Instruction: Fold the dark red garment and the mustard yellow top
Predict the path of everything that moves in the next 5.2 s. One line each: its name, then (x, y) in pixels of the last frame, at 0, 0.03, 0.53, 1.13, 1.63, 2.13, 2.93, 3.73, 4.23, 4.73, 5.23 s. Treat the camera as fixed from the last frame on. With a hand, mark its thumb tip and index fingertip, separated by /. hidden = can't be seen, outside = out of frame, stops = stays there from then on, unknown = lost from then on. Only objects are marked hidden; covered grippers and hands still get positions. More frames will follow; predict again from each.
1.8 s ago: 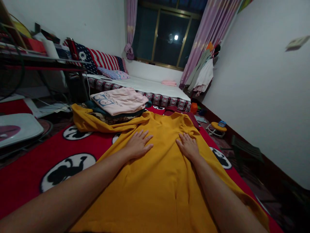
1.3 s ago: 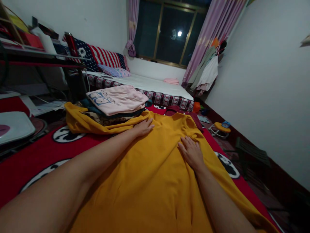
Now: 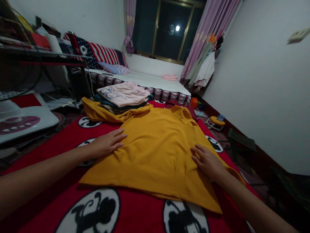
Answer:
mustard yellow top: (157, 149) (157, 149) (158, 150) (166, 159) (159, 154) (160, 157) (154, 154) (160, 157) (160, 158) (170, 160) (175, 160)
left hand: (123, 144)/(126, 136) (121, 145)/(124, 137) (112, 149)/(120, 141) (146, 150)/(149, 145) (154, 120)/(151, 114) (152, 119)/(151, 115) (114, 116)/(114, 110) (159, 94)/(165, 84) (125, 152)/(122, 143) (134, 153)/(130, 154) (177, 152)/(173, 148)
right hand: (192, 155)/(190, 148) (194, 158)/(193, 152) (208, 174)/(202, 166) (197, 154)/(193, 152) (170, 126)/(171, 120) (178, 122)/(180, 119) (162, 130)/(162, 127) (152, 144)/(148, 142) (159, 134)/(156, 126) (174, 112)/(172, 111) (183, 129)/(182, 123)

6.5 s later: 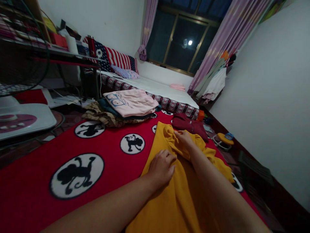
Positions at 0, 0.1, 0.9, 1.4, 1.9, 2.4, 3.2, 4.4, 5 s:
mustard yellow top: (180, 175) (180, 174) (179, 174) (179, 179) (181, 197) (183, 196) (185, 196) (181, 178) (180, 176)
left hand: (174, 165)/(177, 161) (174, 165)/(178, 161) (174, 164)/(178, 156) (170, 159)/(178, 160) (167, 152)/(171, 147) (169, 159)/(170, 148) (177, 174)/(174, 155) (179, 176)/(178, 161) (179, 176)/(178, 164)
right hand: (173, 133)/(174, 134) (171, 134)/(172, 133) (178, 129)/(177, 127) (171, 137)/(168, 135) (177, 167)/(169, 162) (183, 166)/(176, 165) (193, 184)/(183, 184) (183, 131)/(182, 131) (170, 129)/(169, 126)

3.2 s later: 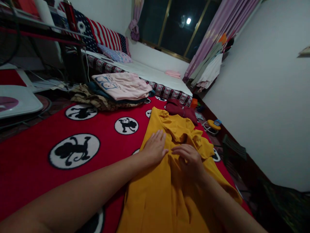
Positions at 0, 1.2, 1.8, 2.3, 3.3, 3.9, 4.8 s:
mustard yellow top: (173, 165) (171, 154) (170, 152) (173, 159) hidden (176, 163) (177, 159)
left hand: (167, 149)/(165, 135) (169, 152)/(169, 140) (169, 151)/(169, 142) (168, 152)/(169, 142) (165, 139)/(166, 133) (156, 129)/(157, 127) (166, 124)/(168, 124)
right hand: (179, 155)/(171, 155) (175, 115)/(174, 116) (162, 113)/(162, 110) (156, 125)/(155, 121) unknown

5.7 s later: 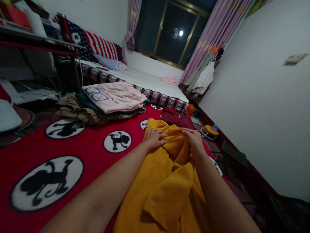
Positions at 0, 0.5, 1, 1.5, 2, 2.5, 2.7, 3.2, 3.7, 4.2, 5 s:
mustard yellow top: (171, 172) (173, 174) (173, 179) (172, 182) (171, 179) (168, 172) (166, 171) (166, 174) (169, 192) (169, 202) (172, 208)
left hand: (166, 142)/(167, 137) (163, 129)/(162, 124) (158, 131)/(160, 126) (158, 130)/(158, 124) (156, 127)/(158, 123) (157, 132)/(162, 127) (157, 130)/(159, 122) (162, 135)/(164, 134) (158, 139)/(165, 137) (144, 184)/(158, 177) (138, 204)/(139, 203)
right hand: (180, 131)/(177, 131) (150, 169)/(143, 165) (177, 215)/(158, 201) outside (180, 152)/(180, 150) (171, 128)/(169, 122) (162, 127)/(161, 125) (165, 130)/(163, 126) (176, 172)/(172, 166) (176, 199)/(165, 194) (167, 225)/(161, 211)

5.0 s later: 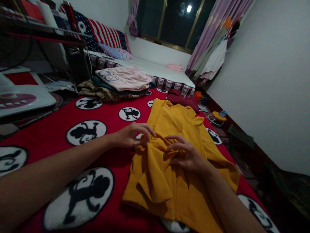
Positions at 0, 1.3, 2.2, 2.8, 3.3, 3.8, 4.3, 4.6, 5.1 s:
left hand: (148, 145)/(149, 145) (159, 157)/(169, 132) (161, 137)/(162, 131) (154, 160)/(158, 162) (166, 118)/(173, 115) (164, 108)/(167, 106) (176, 128)/(176, 119) (170, 137)/(171, 129) (171, 141)/(172, 132)
right hand: (170, 160)/(166, 153) (175, 148)/(171, 139) (173, 139)/(174, 128) (170, 147)/(167, 137) (158, 152)/(154, 140) (159, 154)/(155, 138) (158, 153)/(155, 140) (167, 144)/(161, 144) (215, 154)/(222, 160)

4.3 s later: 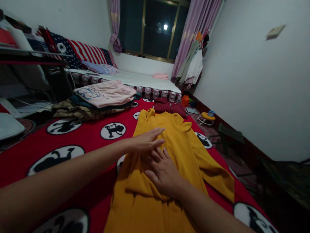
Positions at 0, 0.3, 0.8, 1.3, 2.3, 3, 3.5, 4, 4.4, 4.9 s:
mustard yellow top: (164, 162) (164, 162) (167, 165) (165, 165) (159, 167) (155, 163) (156, 164) (155, 167) (155, 165) (148, 164)
left hand: (163, 140)/(163, 129) (158, 151)/(160, 141) (159, 154)/(160, 143) (157, 154)/(162, 149) (144, 129)/(146, 124) (140, 137)/(142, 134) (134, 138)/(138, 137) (153, 148)/(153, 143) (139, 120)/(141, 121) (130, 99)/(130, 102)
right hand: (145, 172)/(142, 157) (154, 161)/(148, 161) (207, 160)/(215, 165) unknown

